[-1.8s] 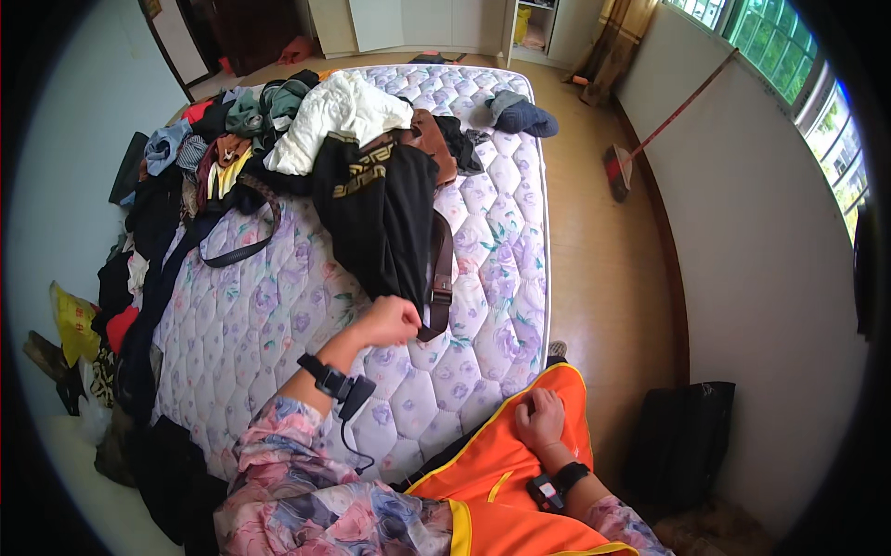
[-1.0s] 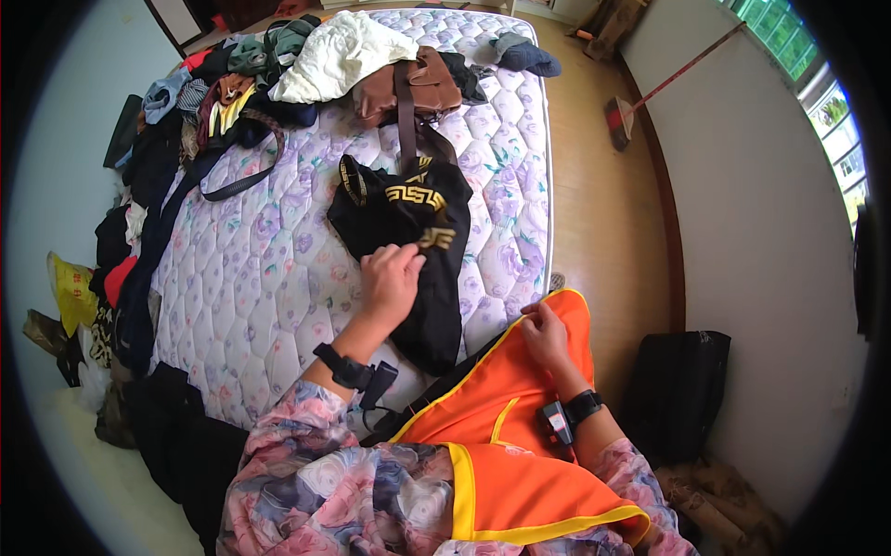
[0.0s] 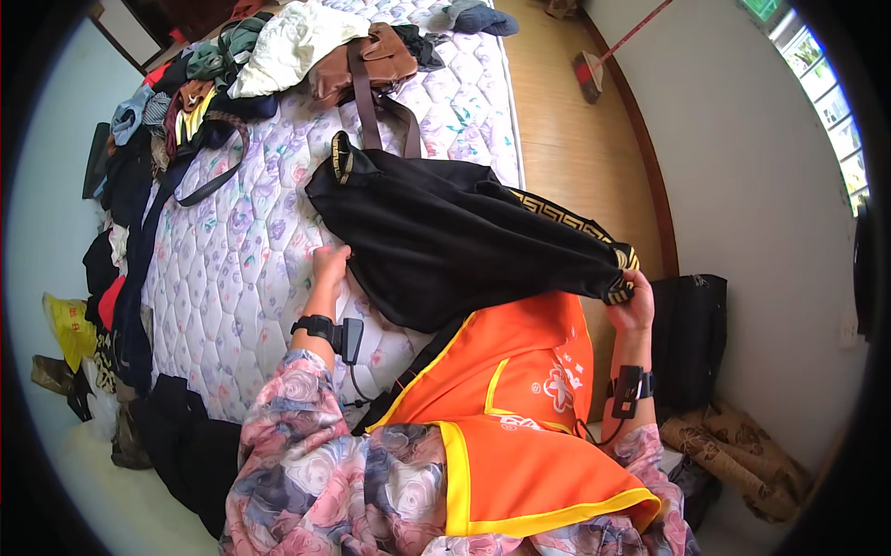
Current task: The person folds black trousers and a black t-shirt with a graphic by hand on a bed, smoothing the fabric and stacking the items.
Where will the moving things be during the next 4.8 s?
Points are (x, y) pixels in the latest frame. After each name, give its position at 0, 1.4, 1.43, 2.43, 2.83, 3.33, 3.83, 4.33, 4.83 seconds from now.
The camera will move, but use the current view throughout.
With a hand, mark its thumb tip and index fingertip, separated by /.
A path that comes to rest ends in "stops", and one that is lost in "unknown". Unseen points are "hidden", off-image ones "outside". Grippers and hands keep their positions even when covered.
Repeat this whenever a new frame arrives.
black t-shirt with gold patterned trim: (452, 243) (399, 219) (410, 220) (429, 225) (425, 219) (436, 220) (445, 212) (458, 204) (480, 211)
left hand: (349, 246)/(342, 251) (249, 166)/(253, 166) (265, 177)/(267, 177) (314, 224)/(316, 224) (296, 226)/(304, 220) (287, 231)/(292, 227) (314, 212)/(320, 211) (357, 231)/(358, 227) (416, 249)/(417, 244)
right hand: (624, 271)/(615, 259) (509, 70)/(516, 59) (487, 124)/(490, 108) (438, 285)/(441, 283) (440, 297)/(443, 292) (568, 223)/(566, 226) (544, 226)/(547, 218) (523, 257)/(532, 247) (620, 242)/(616, 238)

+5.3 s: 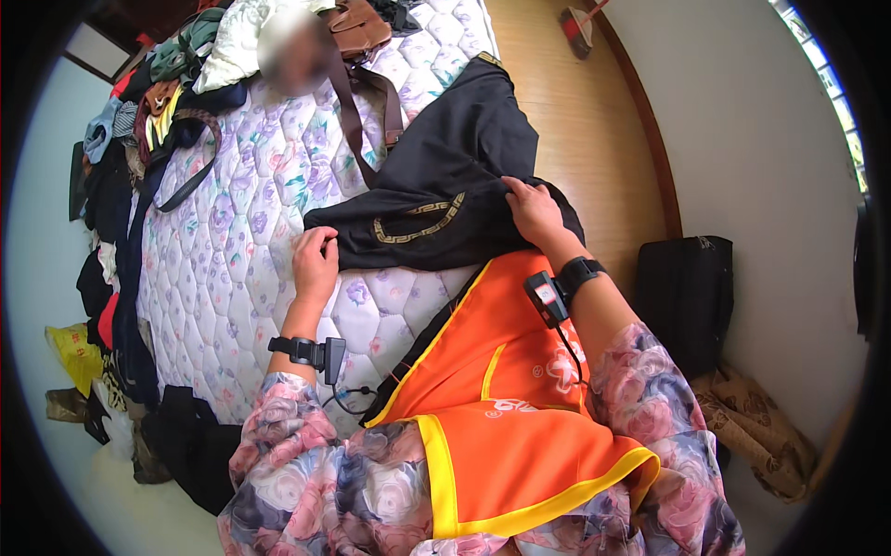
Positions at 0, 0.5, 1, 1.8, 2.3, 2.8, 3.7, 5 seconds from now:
black t-shirt with gold patterned trim: (448, 183) (443, 183) (449, 189) (722, 33) (723, 115) (762, 205) (764, 197) (715, 58)
left hand: (332, 242)/(332, 234) (337, 239)/(332, 223) (324, 207)/(316, 207) unknown
right hand: (507, 200)/(506, 183) (509, 204)/(508, 200) (547, 201)/(556, 182) unknown

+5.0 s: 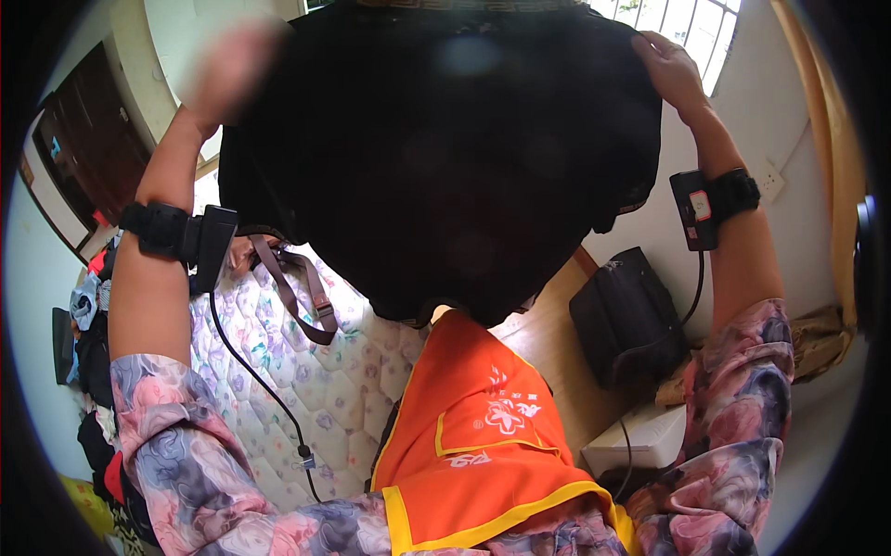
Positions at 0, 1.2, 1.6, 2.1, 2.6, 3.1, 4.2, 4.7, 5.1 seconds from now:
black t-shirt with gold patterned trim: (448, 146) (306, 148) (152, 195) (302, 341) (307, 345) (321, 331) (304, 341) stops
right hand: (633, 38)/(637, 31) outside (382, 16)/(377, 11) (438, 335)/(434, 332) (454, 304)/(460, 306) (447, 305)/(452, 307) (402, 379)/(383, 360) (408, 358)/(398, 351) (400, 387)/(387, 353)

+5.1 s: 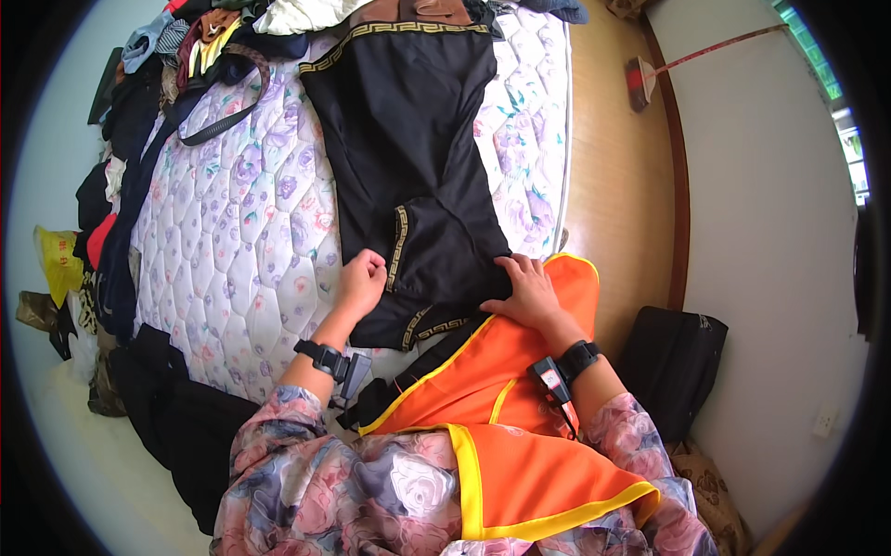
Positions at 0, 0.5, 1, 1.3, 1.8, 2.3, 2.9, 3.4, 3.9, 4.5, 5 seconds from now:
black t-shirt with gold patterned trim: (414, 181) (416, 182) (423, 161) (415, 146) (441, 154) (423, 166) (420, 159) (406, 164) (408, 165) (412, 158) (414, 179)
left hand: (382, 267)/(379, 264) (401, 283)/(382, 264) (434, 175)/(426, 157) (505, 99)/(496, 82) (477, 44)/(473, 42) (431, 41)/(423, 50) (357, 39)/(351, 41) (319, 93)/(303, 97) (316, 84)/(317, 87) (335, 55)/(325, 52) (353, 154)/(355, 147)
right hand: (490, 304)/(500, 257) (492, 302)/(495, 258) (516, 257)/(521, 248) (511, 264)/(512, 257) (512, 266)/(510, 263) (516, 263)/(514, 260) (520, 265)/(515, 260) (522, 266)/(517, 260) (523, 267)/(518, 261) (524, 265)/(519, 260) (518, 260)/(521, 257)

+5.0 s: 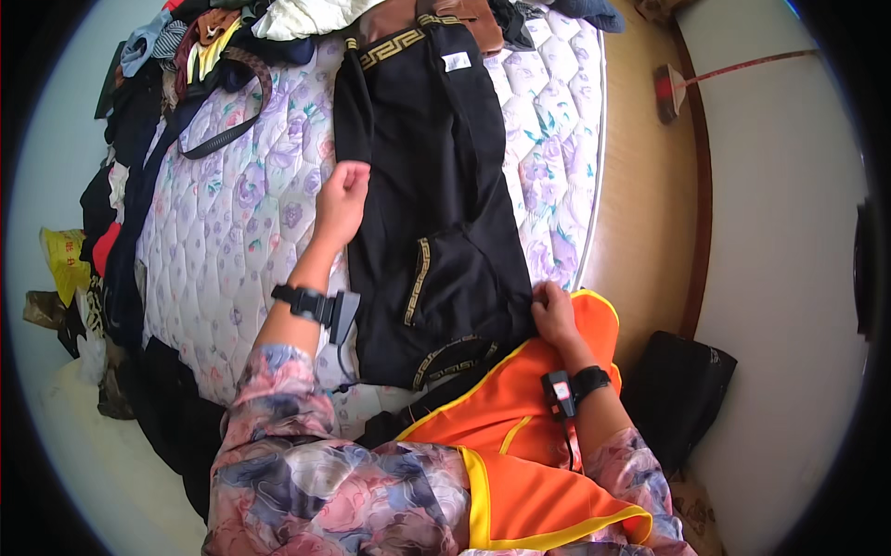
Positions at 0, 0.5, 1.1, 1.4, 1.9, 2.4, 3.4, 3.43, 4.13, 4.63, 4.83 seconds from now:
black t-shirt with gold patterned trim: (429, 206) (433, 219) (441, 351) (435, 303) (440, 195) (441, 196) (460, 224) (463, 222) (470, 224) stops
left hand: (363, 183)/(365, 174) (369, 345)/(369, 332) (340, 437)/(337, 395) (291, 310)/(313, 288) (364, 232)/(349, 219) (366, 260)/(361, 256) (499, 157)/(490, 142) (511, 156)/(501, 138) (513, 126)/(511, 99) (517, 157)/(542, 157) (527, 133)/(527, 128)
right hand: (535, 299)/(538, 296) (522, 312)/(525, 303) (547, 431)/(537, 420) (580, 346)/(567, 331) (550, 236)/(563, 226) (524, 258)/(529, 257) (524, 289)/(530, 283) (522, 291)/(530, 284) (541, 290)/(533, 293) (536, 298)/(538, 305) (533, 295)/(534, 302)

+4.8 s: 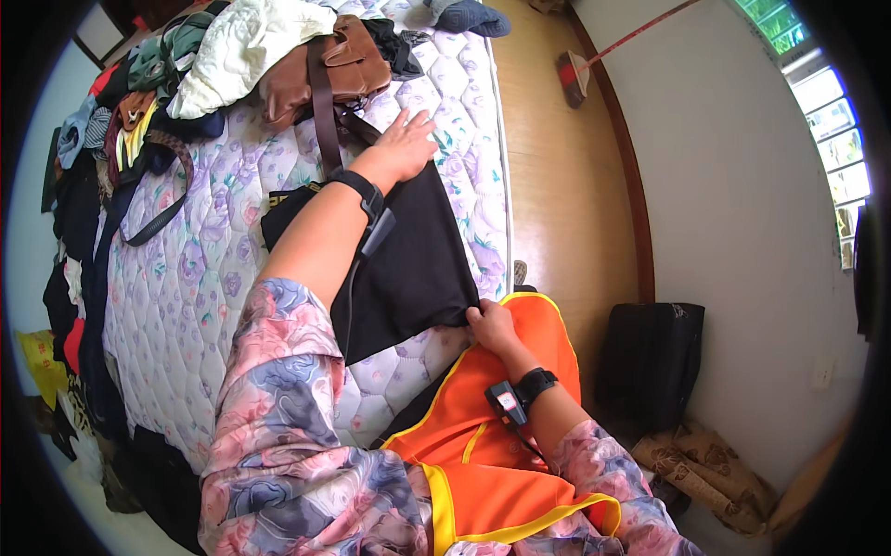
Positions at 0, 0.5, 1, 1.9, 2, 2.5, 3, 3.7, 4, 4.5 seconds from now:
black t-shirt with gold patterned trim: (397, 261) (372, 256) (371, 261) (388, 325) (384, 313) (384, 270) (383, 276) (388, 286) (401, 330) (365, 389)
left hand: (428, 157)/(429, 153) (400, 270)/(395, 234) (316, 327)/(290, 327) (305, 382)/(312, 366) (290, 352)/(298, 337) (296, 300)/(284, 296) (306, 294)/(301, 290) (312, 315)/(302, 290) (326, 366)/(321, 343) (289, 431)/(277, 408)
right hand: (471, 307)/(475, 313) (474, 303)/(478, 311) (466, 298)/(472, 298) (510, 340)/(500, 323) (509, 315)/(497, 303) (489, 268)/(502, 251) (490, 267)/(486, 269) (489, 264)/(480, 263) (522, 288)/(503, 279) (500, 329)/(476, 316)

